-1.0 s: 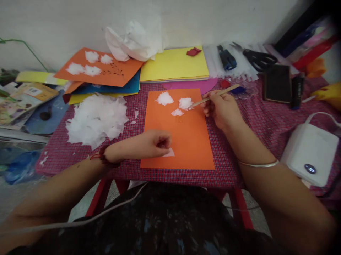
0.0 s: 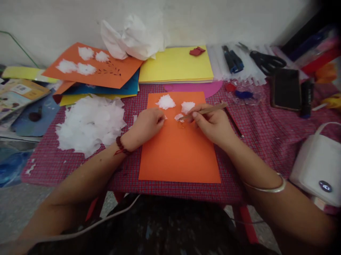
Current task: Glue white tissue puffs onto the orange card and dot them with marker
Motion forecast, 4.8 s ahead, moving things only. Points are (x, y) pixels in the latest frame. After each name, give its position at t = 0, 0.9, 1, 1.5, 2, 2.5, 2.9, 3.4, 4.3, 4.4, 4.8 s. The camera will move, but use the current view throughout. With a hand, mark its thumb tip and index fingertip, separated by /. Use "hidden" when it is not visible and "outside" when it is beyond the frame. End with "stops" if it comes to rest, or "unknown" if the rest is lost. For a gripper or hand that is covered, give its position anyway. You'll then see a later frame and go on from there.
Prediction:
wooden craft stick: (204, 112) (210, 106) (211, 106) (212, 101) (201, 107) (207, 100) (213, 101) (211, 100) (218, 102) stops
small white tissue square: (165, 118) (178, 117) (179, 117) (182, 117) (180, 116) (182, 117) (182, 116) (183, 117) hidden hidden hidden
left hand: (160, 120)/(162, 124) (174, 121)/(174, 127) (174, 120)/(174, 127) (178, 122)/(180, 126) (175, 120)/(178, 124) (175, 118)/(176, 123) (172, 118)/(174, 119) (178, 119)/(177, 123) (172, 124)/(175, 127) (155, 125)/(155, 130) (109, 130)/(108, 130)
right hand: (190, 111)/(189, 117) (197, 102)/(200, 110) (200, 101)/(202, 107) (198, 98)/(197, 106) (188, 106)/(189, 114) (194, 99)/(195, 108) (202, 97)/(202, 105) (203, 98)/(201, 105) (209, 103)/(208, 104) unknown

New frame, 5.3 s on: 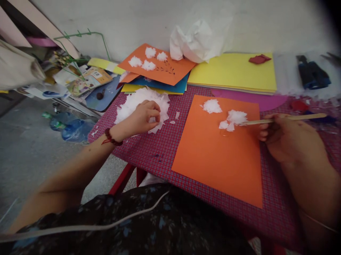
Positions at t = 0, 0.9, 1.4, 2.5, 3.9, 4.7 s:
wooden craft stick: (283, 120) (279, 119) (262, 126) (279, 120) (274, 117) (283, 116)
small white tissue square: hidden (178, 119) (213, 115) (226, 125) (227, 125) hidden
left hand: (157, 122)/(156, 124) (178, 118)/(177, 116) (207, 114)/(208, 115) (219, 128)/(220, 133) (222, 124)/(221, 129) (220, 122)/(221, 126)
right hand: (270, 117)/(270, 120) (272, 115)/(271, 117) (245, 124)/(241, 128) (260, 115)/(254, 121) (257, 112)/(254, 120) (271, 113)/(269, 115)

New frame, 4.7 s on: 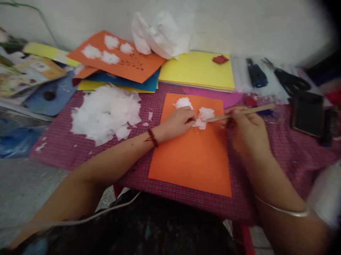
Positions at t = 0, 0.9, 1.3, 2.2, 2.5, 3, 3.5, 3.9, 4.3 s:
wooden craft stick: (240, 113) (237, 116) (237, 116) (234, 118) (235, 116) (236, 116) (246, 115) (258, 112) (244, 116)
small white tissue square: hidden hidden hidden (173, 133) (180, 133) (211, 136) (203, 127) (214, 133) (206, 129)
left hand: (192, 121)/(193, 125) (140, 122)/(136, 117) (133, 117)/(134, 120) (172, 131)/(172, 129) (181, 130)/(178, 133) (204, 131)/(202, 134) (196, 125)/(194, 126) (206, 126)/(202, 131) (197, 125)/(194, 128)
right hand: (232, 110)/(230, 112) (228, 116)/(228, 116) (228, 115)/(228, 116) (226, 114)/(228, 119) (224, 111)/(226, 118) (223, 111)/(225, 118) (235, 110)/(235, 117) (250, 108)/(248, 112) (231, 112)/(232, 118)

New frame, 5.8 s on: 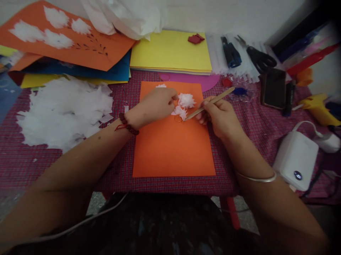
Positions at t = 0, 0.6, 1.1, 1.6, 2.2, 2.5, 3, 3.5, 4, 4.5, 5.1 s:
wooden craft stick: (210, 103) (211, 101) (221, 99) (210, 105) (213, 102) (214, 102) (215, 100) (210, 103) (215, 101) (214, 103) (225, 98)
small white tissue square: hidden hidden hidden hidden (98, 134) (100, 135) (140, 111) (168, 110) (178, 116) (180, 114) (180, 110)
left hand: (169, 104)/(175, 103) (170, 105)/(174, 105) (126, 79)/(135, 80) (95, 144)/(107, 132) (96, 135)/(100, 136) (95, 138)/(100, 136) (138, 107)/(141, 111) (167, 112)/(168, 106) (175, 114)/(178, 113) (178, 114)/(177, 109) (174, 113)/(175, 112)
right hand: (199, 99)/(202, 106) (202, 97)/(204, 103) (210, 100)/(212, 101) (205, 102)/(209, 103) (204, 105)/(205, 105) (204, 107)/(206, 104) (206, 100)/(208, 101) (201, 99)/(199, 107) (206, 97)/(205, 103) (201, 101)/(197, 108) (209, 97)/(204, 105)

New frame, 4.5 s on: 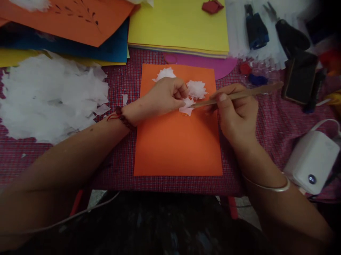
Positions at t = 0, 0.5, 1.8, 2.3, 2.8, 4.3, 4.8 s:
wooden craft stick: (235, 96) (251, 90) hidden (230, 98) (225, 96) (228, 102) (208, 116)
small white tissue square: hidden hidden (77, 133) (183, 98) hidden (184, 108) hidden
left hand: (185, 107)/(184, 101) (180, 106)/(182, 104) (76, 133)/(79, 139) (172, 106)/(173, 100) unknown
right hand: (218, 93)/(211, 102) (229, 88)/(220, 98) unknown

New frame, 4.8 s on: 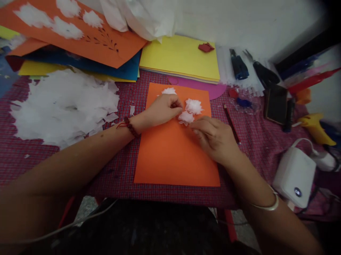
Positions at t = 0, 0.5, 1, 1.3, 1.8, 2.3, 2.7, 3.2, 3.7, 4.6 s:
wooden craft stick: (205, 128) (227, 113) (214, 113) (215, 113) (219, 113) (218, 113) (223, 112) (228, 111) (231, 110) (220, 120)
small white tissue square: hidden hidden hidden hidden hidden hidden hidden (177, 128) (185, 125) (177, 117)
left hand: (179, 111)/(180, 112) (178, 110)/(179, 112) (180, 115)/(182, 115) (179, 118)/(181, 118) (175, 111)/(181, 112) (90, 131)/(91, 134) (107, 117)/(111, 119) (177, 124)/(177, 128) (182, 123)/(183, 127) (178, 119)/(179, 116)
right hand: (193, 130)/(187, 131) (216, 108)/(215, 115) (206, 109)/(204, 116) (206, 107)/(205, 115) (208, 111)/(209, 114) (207, 114)/(209, 115) (209, 110)/(210, 113) (217, 105)/(214, 110) (219, 101)/(216, 111) (202, 119)/(197, 123)

